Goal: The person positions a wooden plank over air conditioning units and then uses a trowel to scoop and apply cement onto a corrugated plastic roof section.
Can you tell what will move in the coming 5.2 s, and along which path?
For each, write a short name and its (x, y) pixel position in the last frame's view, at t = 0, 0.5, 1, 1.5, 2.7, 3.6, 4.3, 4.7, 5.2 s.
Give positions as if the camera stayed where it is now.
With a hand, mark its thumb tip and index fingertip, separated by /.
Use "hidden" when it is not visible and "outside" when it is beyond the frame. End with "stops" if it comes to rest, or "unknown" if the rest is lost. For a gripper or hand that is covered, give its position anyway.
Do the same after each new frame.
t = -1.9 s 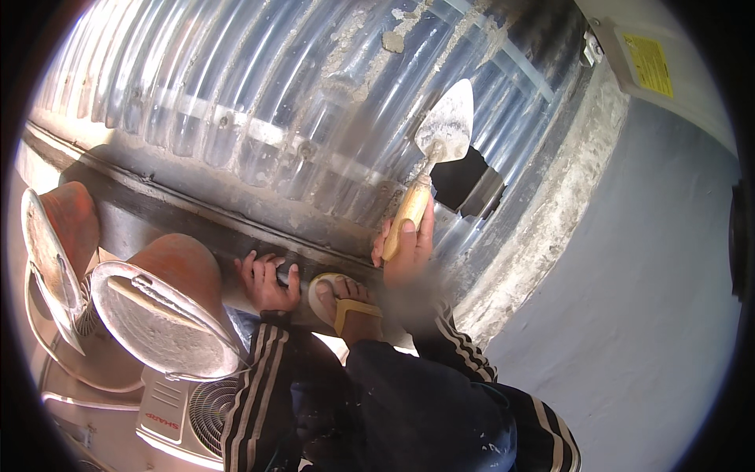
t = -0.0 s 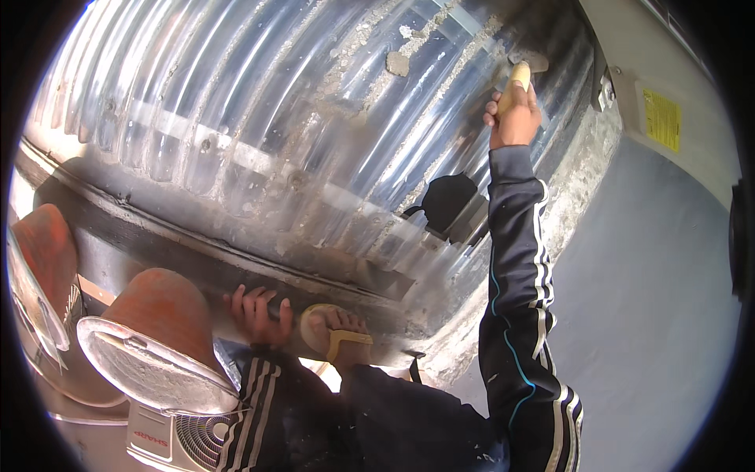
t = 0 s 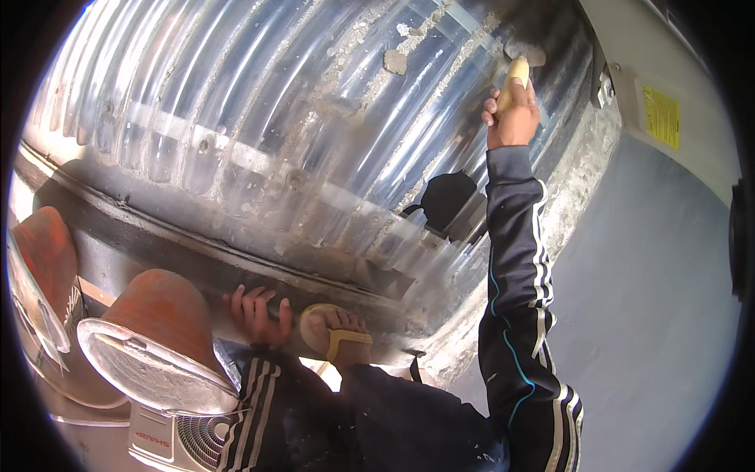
pointed metal trowel with wooden handle: (520, 68) (522, 60) (546, 23) (554, 9) (562, 17) (566, 23) (560, 8) (562, 10) (571, 5)
right hand: (522, 82)/(518, 69) (525, 76)/(521, 65) (548, 26)/(540, 28) (551, 8)/(551, 18) (554, 27)/(561, 14) (554, 25)/(558, 32) (555, 4)/(559, 12) (558, 7)/(556, 20) (556, 9)/(562, 11)

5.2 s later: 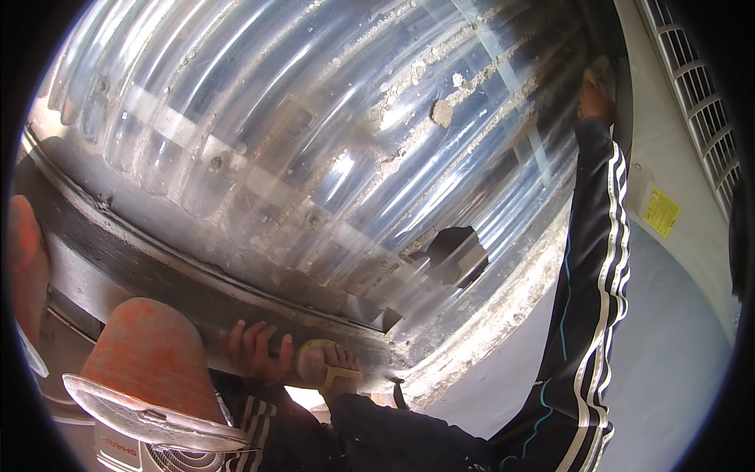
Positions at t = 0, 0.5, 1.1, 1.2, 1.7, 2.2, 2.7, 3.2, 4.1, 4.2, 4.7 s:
pointed metal trowel with wooden handle: (596, 73) (595, 62) (577, 67) (589, 64) (583, 112) (579, 76) (582, 61) (561, 111) (542, 118) (529, 120) (539, 117)
right hand: (581, 75)/(585, 77) (578, 73)/(586, 68) (571, 81)/(582, 70) (573, 73)/(583, 64) (572, 133)/(581, 125) (572, 79)/(569, 87) (570, 76)/(580, 64) (553, 146)/(566, 120) (533, 136)/(526, 130) (524, 139)/(516, 129) (528, 131)/(536, 126)

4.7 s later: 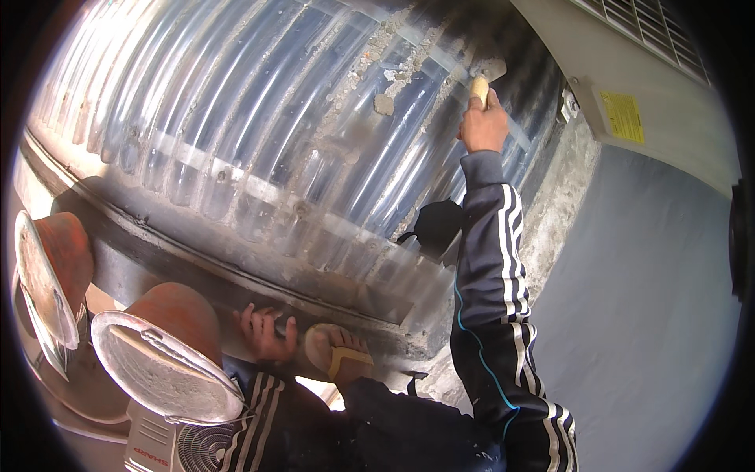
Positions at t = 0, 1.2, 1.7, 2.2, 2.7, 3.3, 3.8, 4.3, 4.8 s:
pointed metal trowel with wooden handle: (481, 81) (484, 72) (465, 69) (452, 112) (466, 104) (467, 91) (461, 124) (439, 116) (435, 107)
right hand: (472, 96)/(485, 91) (477, 81)/(483, 75) (474, 102)/(476, 85) (445, 129)/(456, 119) (455, 120)/(468, 116) (451, 106)/(465, 101) (451, 157)/(465, 143) (425, 155)/(440, 141) (431, 145)/(438, 130)

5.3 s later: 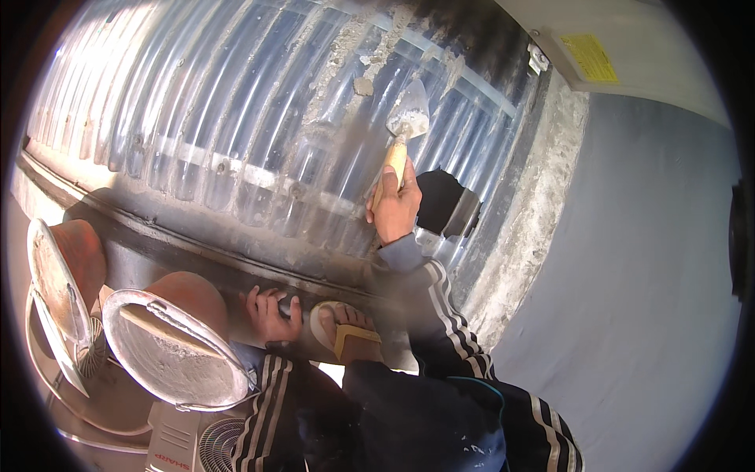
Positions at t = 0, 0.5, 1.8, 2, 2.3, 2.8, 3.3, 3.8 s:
pointed metal trowel with wooden handle: (401, 139) (398, 170) (370, 220) (359, 217) (399, 149) outside outside outside
left hand: (292, 298)/(281, 295) (293, 298)/(283, 295) (296, 299)/(285, 295) (298, 298)/(287, 294) (298, 299)/(287, 294) (299, 302)/(287, 297) (311, 307)/(295, 300) (313, 309)/(295, 301)
right hand: (389, 171)/(398, 154) (384, 207)/(398, 189) (362, 258)/(373, 239) (351, 266)/(362, 240) (390, 197)/(404, 174) (431, 21)/(447, 9) outside outside

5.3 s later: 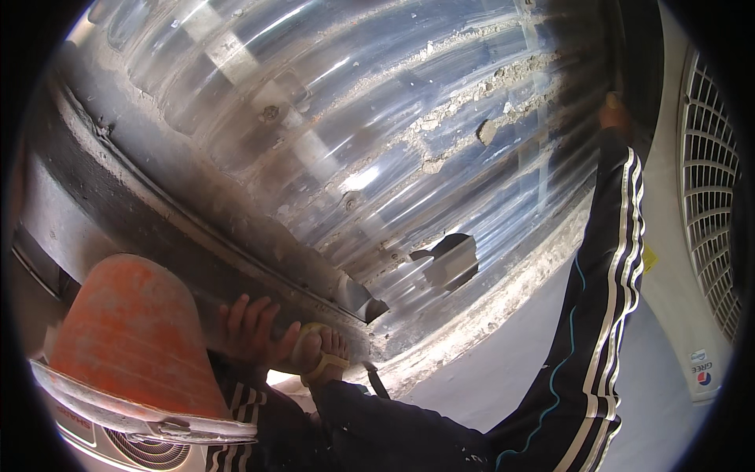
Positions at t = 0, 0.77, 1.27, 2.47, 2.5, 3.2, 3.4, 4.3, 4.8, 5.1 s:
pointed metal trowel with wooden handle: (611, 97) (584, 154) (605, 115) (530, 194) (530, 197) (525, 178) (521, 177) (515, 148) (518, 137) (521, 153)
left hand: (292, 324)/(272, 308) (289, 320)/(271, 303) (288, 318)/(270, 304) (281, 314)/(266, 302) (281, 314)/(266, 302) (280, 309)/(268, 301) (282, 309)/(269, 302) (286, 307)/(272, 298) stops
right hand: (606, 105)/(610, 101) (585, 198)/(595, 164) (590, 129)/(598, 118) (522, 245)/(543, 217) (522, 248)/(543, 221) (498, 217)/(518, 199) (487, 206)/(511, 189) (484, 166)/(505, 151) (493, 158)/(512, 145) (495, 164)/(514, 155)

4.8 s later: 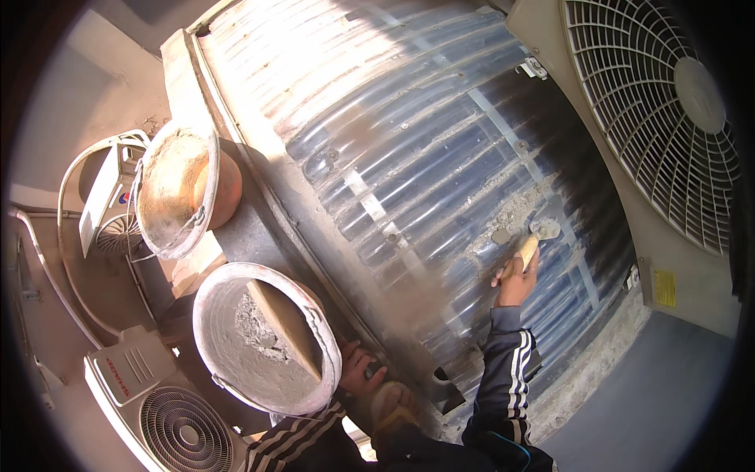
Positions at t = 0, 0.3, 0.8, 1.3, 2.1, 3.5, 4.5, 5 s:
pointed metal trowel with wooden handle: (533, 240) (540, 250) (553, 244) (554, 243) (498, 278) (490, 272) (570, 225) (612, 149)
right hand: (517, 257)/(535, 247) (520, 262)/(540, 255) (537, 256)/(554, 250) (536, 251)/(549, 244) (469, 301)/(498, 293) (467, 297)/(491, 285) (554, 243)/(570, 235) (606, 164)/(616, 159)

